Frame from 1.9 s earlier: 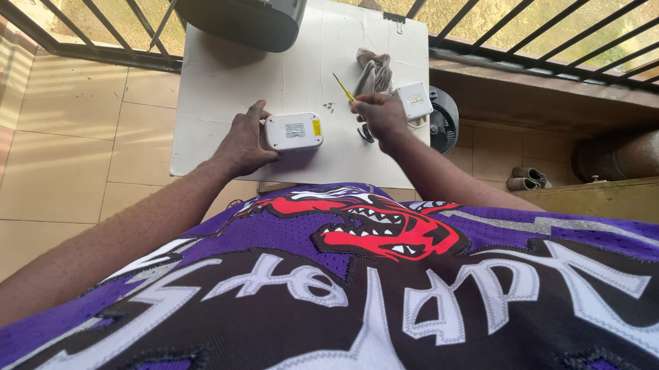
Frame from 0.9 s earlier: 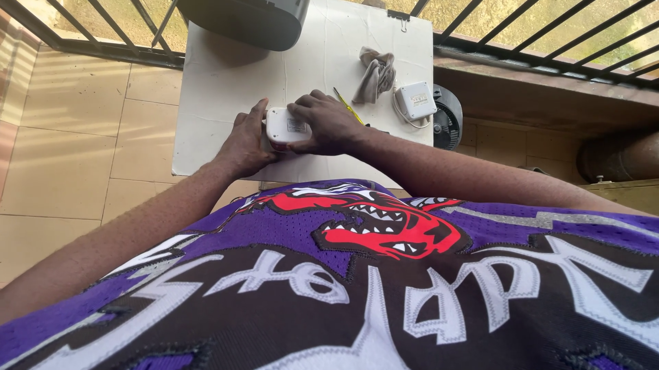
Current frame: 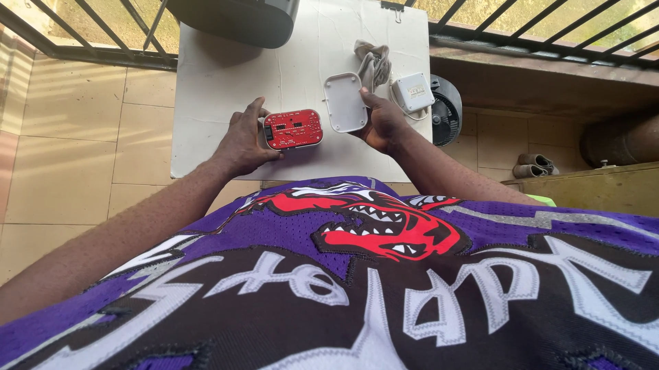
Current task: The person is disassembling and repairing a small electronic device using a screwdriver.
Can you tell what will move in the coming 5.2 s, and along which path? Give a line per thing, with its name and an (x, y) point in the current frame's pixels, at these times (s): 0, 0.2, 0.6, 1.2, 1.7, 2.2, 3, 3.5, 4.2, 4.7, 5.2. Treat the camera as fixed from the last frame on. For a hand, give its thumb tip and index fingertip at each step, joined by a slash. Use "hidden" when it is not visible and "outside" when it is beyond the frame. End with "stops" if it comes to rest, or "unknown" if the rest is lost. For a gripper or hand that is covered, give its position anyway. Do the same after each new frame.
white plastic back cover: (345, 103) (347, 108) (342, 128) (348, 110) (334, 77) (331, 63) (316, 64) stops
left hand: (282, 162)/(260, 99) (280, 160)/(261, 97) (277, 160)/(266, 101) (276, 160)/(264, 104) (277, 160)/(265, 106) (276, 161)/(268, 112) (277, 162)/(269, 114) (280, 160)/(268, 107) (285, 155)/(270, 113) (270, 131)/(270, 113) (287, 145)/(273, 115)
right hand: (366, 87)/(347, 93) (363, 93)/(353, 98) (356, 111)/(351, 116) (360, 102)/(359, 104) (352, 76)/(349, 80) (348, 63)/(344, 68) (336, 64)/(333, 75) (329, 102)/(323, 101) (327, 120)/(324, 114) (327, 126)/(325, 122) (308, 134)/(327, 130)

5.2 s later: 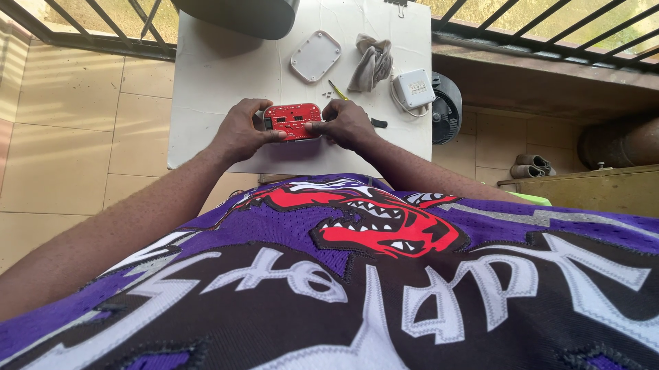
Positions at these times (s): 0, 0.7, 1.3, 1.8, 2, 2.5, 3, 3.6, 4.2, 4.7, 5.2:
gray cloth: (372, 63) (372, 63) (372, 63) (377, 56) (382, 65) (307, 131) (331, 101) (310, 106) (307, 97) (312, 92) (318, 101)
left hand: (285, 138)/(271, 107) (283, 136)/(270, 108) (287, 147)/(270, 104) (280, 151)/(269, 101) (282, 151)/(271, 106) (284, 153)/(275, 110) stops
right hand: (306, 127)/(325, 123) (302, 117)/(325, 124) (376, 72)/(396, 55) (372, 67)/(378, 54) (382, 66)/(393, 68) (317, 140)/(303, 129) (336, 102)/(334, 98) (305, 102)/(308, 99) (296, 106)/(303, 103) (302, 95)/(312, 91) (309, 106)/(318, 105)

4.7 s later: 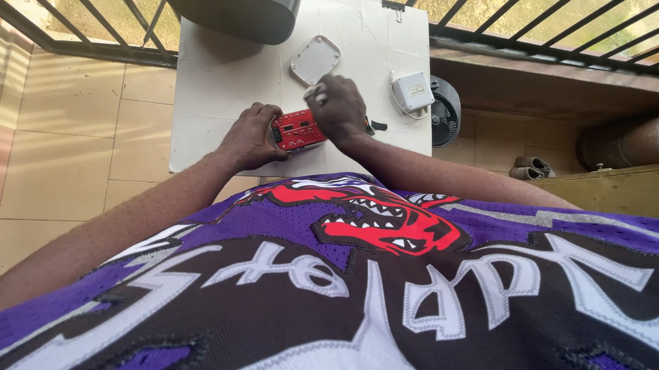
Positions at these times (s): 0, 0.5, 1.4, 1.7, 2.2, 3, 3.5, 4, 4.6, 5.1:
white power socket with red circuit board: (300, 131) (300, 131) (300, 132) (302, 131) (302, 130) (301, 132) (302, 130) (299, 119) (295, 112) (296, 111)
gray cloth: (316, 95) (321, 104) (320, 110) (335, 99) (325, 97) (311, 110) (336, 113) (351, 104) (323, 125) (326, 108)
left hand: (287, 160)/(278, 113) (287, 159)/(279, 113) (286, 160)/(279, 115) (286, 161)/(279, 115) (286, 161)/(279, 114) (288, 163)/(280, 115) (288, 161)/(280, 115) (294, 139)/(278, 122) (292, 115)/(280, 136) (292, 114)/(279, 137)
right hand: (304, 99)/(314, 95) (311, 109)/(320, 108) (310, 106)/(318, 114) (328, 88)/(326, 86) (318, 108)/(323, 110) (310, 119)/(318, 120) (326, 97)/(327, 102) (350, 73)/(340, 88) (307, 122)/(306, 115) (317, 107)/(311, 95)

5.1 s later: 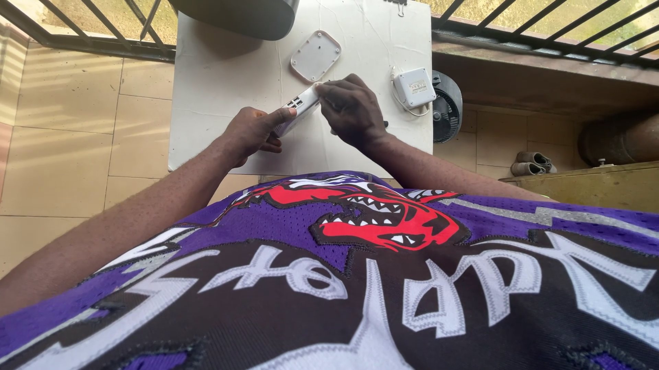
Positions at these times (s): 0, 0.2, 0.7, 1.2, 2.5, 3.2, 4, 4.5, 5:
gray cloth: (327, 105) (329, 107) (332, 111) (325, 127) (322, 131) (316, 136) (320, 123) (315, 134) (317, 134)
left hand: (293, 111)/(280, 134) (292, 110)/(278, 134) (291, 112)/(281, 133) (292, 113)/(283, 134) (291, 121)/(279, 103) (289, 120)/(279, 105) (301, 114)/(297, 94) (297, 114)/(288, 94) (299, 108)/(285, 89)
right hand: (318, 103)/(312, 92) (305, 123)/(296, 110) (323, 108)/(312, 87) (315, 104)/(309, 86) (318, 112)/(316, 86) (311, 111)/(304, 90) (319, 101)/(314, 81) (319, 108)/(313, 81) (313, 118)/(298, 92)

